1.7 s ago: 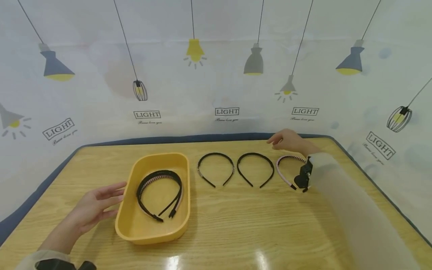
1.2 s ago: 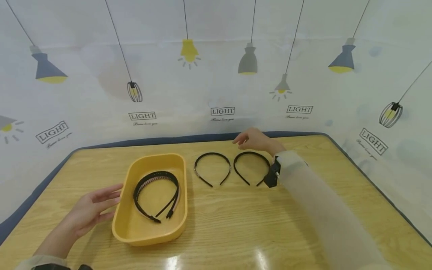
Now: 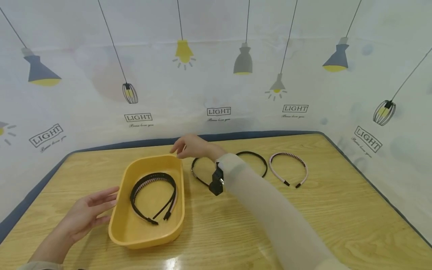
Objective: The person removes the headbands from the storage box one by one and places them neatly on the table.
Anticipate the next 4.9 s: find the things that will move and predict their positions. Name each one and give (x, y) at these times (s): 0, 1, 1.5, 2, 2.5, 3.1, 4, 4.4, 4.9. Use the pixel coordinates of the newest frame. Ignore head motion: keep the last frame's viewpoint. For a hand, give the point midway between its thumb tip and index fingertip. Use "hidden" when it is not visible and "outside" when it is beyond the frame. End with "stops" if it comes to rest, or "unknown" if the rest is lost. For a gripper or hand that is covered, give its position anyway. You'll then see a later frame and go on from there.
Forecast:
right hand: (176, 154) (163, 159) (157, 160) (157, 163) (156, 164) (156, 168) stops

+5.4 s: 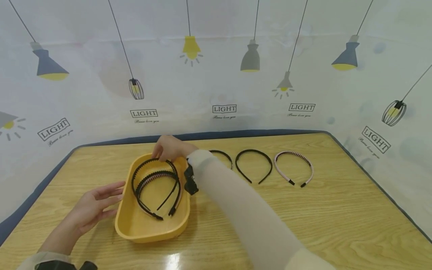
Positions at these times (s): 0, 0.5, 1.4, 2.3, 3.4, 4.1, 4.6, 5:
thin black toothed headband: (155, 184) (159, 175) (179, 171) (209, 173) (220, 196) (217, 206) (217, 208) (217, 209)
right hand: (160, 158) (163, 149) (178, 144) (206, 148) (218, 170) (216, 179) (217, 182) (217, 184)

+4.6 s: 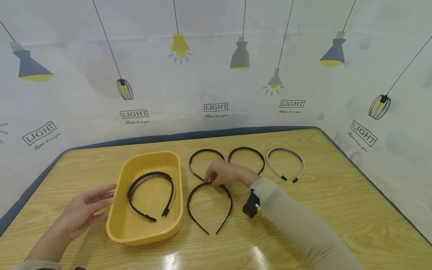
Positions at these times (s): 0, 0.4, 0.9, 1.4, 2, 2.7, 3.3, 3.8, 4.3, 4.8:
right hand: (209, 181) (209, 183) (208, 181) (198, 172) (177, 166) (160, 166) (152, 164) (148, 165) (150, 165) (155, 167)

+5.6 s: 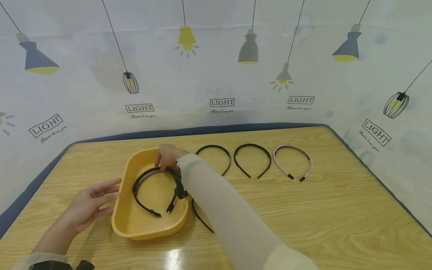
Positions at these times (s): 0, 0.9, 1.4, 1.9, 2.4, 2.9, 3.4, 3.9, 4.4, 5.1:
thick black ridged headband: (156, 191) (155, 190) (153, 187) (155, 179) (162, 171) (180, 162) (197, 161) (212, 162) (225, 168) (244, 177)
right hand: (161, 165) (161, 163) (159, 160) (161, 153) (167, 146) (185, 138) (201, 136) (215, 139) (227, 143) (246, 153)

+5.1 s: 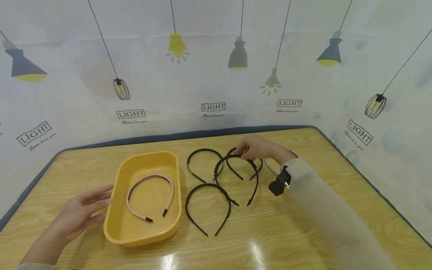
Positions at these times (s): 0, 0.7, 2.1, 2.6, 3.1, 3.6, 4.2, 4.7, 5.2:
thick black ridged headband: (236, 179) (250, 189) (257, 205) stops
right hand: (238, 155) (250, 164) (256, 179) (255, 181) (255, 182) (252, 177) (230, 167) (206, 164) (185, 164)

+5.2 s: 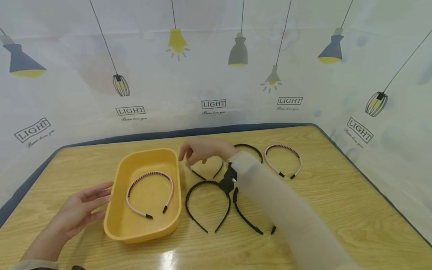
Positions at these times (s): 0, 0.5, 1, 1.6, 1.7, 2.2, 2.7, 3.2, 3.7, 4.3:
right hand: (185, 162) (166, 164) (151, 166) (145, 165) (145, 166) (147, 168) (151, 167) (154, 170) stops

